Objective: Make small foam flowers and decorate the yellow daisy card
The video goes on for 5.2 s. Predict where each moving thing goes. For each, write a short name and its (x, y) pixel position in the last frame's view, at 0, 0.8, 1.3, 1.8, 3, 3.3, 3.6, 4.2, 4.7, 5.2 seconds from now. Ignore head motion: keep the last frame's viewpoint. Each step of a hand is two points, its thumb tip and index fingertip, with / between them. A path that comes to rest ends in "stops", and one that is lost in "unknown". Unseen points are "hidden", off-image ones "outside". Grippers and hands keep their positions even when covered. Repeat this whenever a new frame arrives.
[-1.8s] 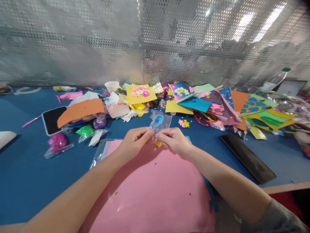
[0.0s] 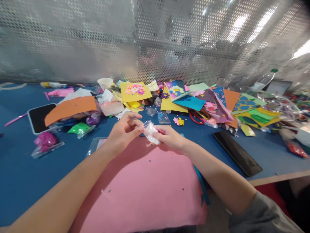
clear bag with white clay: (151, 133) (148, 142) (145, 142) (143, 136) (145, 136) (142, 142) (142, 147) (141, 148) (146, 150) (147, 158)
pink sculpting tool: (161, 132) (165, 132) (167, 132) (161, 139) (153, 140) (159, 132) (159, 137) (161, 138) (163, 138) (159, 140)
left hand: (147, 128)/(141, 120) (147, 129)/(145, 138) (146, 126)/(144, 137) (151, 138)/(150, 132) (151, 139)/(145, 136) (147, 128)/(144, 139) (148, 129)/(146, 141) (145, 128)/(142, 141) (147, 132)/(143, 144) (150, 136)/(141, 148)
right hand: (149, 134)/(151, 139) (151, 131)/(154, 137) (152, 133)/(150, 129) (147, 141)/(144, 137) (145, 139)/(150, 139) (147, 138)/(155, 139) (148, 140)/(156, 146) (147, 142)/(160, 148) (147, 141)/(155, 147) (145, 144)/(152, 150)

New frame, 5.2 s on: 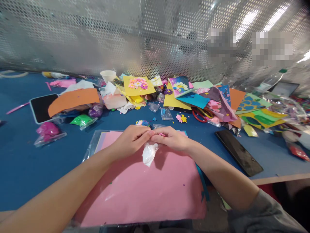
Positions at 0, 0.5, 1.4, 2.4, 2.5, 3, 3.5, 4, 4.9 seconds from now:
clear bag with white clay: (150, 152) (147, 149) (172, 110) stops
clear bag with green clay: (83, 121) (83, 121) (145, 124) (143, 134) (144, 136) (138, 126) (147, 130) (144, 135) (148, 146)
pink sculpting tool: (162, 135) (163, 134) hidden (158, 151) (157, 154) (163, 147) (166, 128) (163, 130) hidden
left hand: (153, 130)/(143, 143) (152, 126)/(143, 140) (146, 121)/(144, 113) (149, 133)/(146, 127) (148, 135)/(148, 130) (146, 126)/(143, 118) (153, 120)/(148, 128) (149, 120)/(147, 131) (153, 128)/(144, 138)
right hand: (149, 138)/(155, 144) (148, 137)/(158, 145) (148, 134)/(147, 125) (152, 146)/(141, 138) (154, 151)/(142, 148) (149, 138)/(141, 131) (154, 127)/(157, 127) (153, 130)/(159, 136) (152, 137)/(164, 144)

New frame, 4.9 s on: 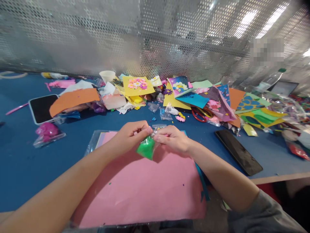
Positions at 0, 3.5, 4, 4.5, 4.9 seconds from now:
clear bag with green clay: (147, 146) (161, 102) stops
yellow daisy card: (138, 85) (145, 179) (147, 182) stops
pink sculpting tool: hidden (176, 143) (189, 135) (165, 137) (163, 143)
left hand: (152, 128)/(143, 139) outside/(168, 211) (133, 179)/(141, 187) (138, 137)/(142, 138) (137, 140)/(143, 141)
right hand: (151, 138)/(163, 144) (174, 140)/(166, 139) (177, 127)/(176, 140) (150, 143)/(152, 144) (156, 140)/(153, 142)

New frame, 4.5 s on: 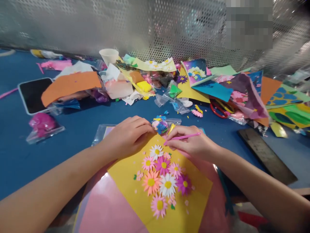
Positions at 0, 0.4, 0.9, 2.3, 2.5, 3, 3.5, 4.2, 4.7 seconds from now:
pink sculpting tool: (183, 137) (182, 144) (179, 151) (179, 148) (179, 148) (177, 151) (177, 153) (187, 147) (180, 141)
left hand: (150, 134)/(154, 135) (148, 138)/(155, 138) (149, 140)/(155, 141) stops
right hand: (165, 143)/(167, 143) (171, 140)/(168, 142) (174, 145)/(169, 147) (171, 145)/(165, 140) (171, 145)/(165, 139) (170, 148)/(167, 146) (170, 150)/(170, 149) (172, 144)/(173, 148) (170, 143)/(168, 144)

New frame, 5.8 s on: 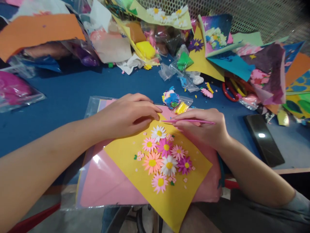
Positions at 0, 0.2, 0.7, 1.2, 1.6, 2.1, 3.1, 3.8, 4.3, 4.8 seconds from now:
pink sculpting tool: (187, 121) (188, 122) (195, 117) (194, 123) (192, 124) (193, 123) (192, 122) (200, 123) (201, 135) (197, 137)
left hand: (153, 120)/(158, 121) (152, 117)/(157, 108) (150, 120)/(163, 113) (145, 119)/(161, 115) (146, 118)/(161, 116) (145, 119)/(161, 116) (145, 118)/(161, 116) stops
right hand: (175, 124)/(172, 123) (174, 126)/(176, 125) (183, 124)/(182, 127) (186, 131)/(189, 133) (184, 133)/(186, 137) (185, 134)/(189, 134) (184, 134)/(190, 133) (191, 133)/(194, 135) (186, 150)/(184, 151) (183, 150)/(182, 151)

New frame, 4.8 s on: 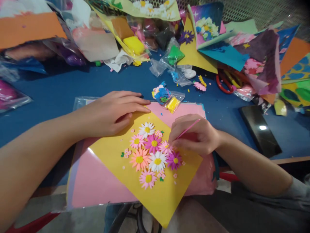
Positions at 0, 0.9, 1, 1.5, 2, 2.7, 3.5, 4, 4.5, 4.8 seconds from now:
pink sculpting tool: (185, 131) (179, 140) (182, 137) (174, 132) (175, 127) (186, 116) (185, 123) (183, 125) (181, 126) (185, 116)
left hand: (133, 116)/(150, 113) (134, 116)/(150, 112) (137, 117)/(150, 113) (139, 124)/(147, 121) stops
right hand: (171, 146)/(170, 147) (166, 145)/(162, 146) (166, 144)/(162, 144) (162, 137)/(157, 139) (164, 131)/(158, 134) (177, 123)/(175, 130) (176, 127)/(170, 131) (176, 129)/(169, 133) (173, 128)/(168, 132) (176, 121)/(171, 128)

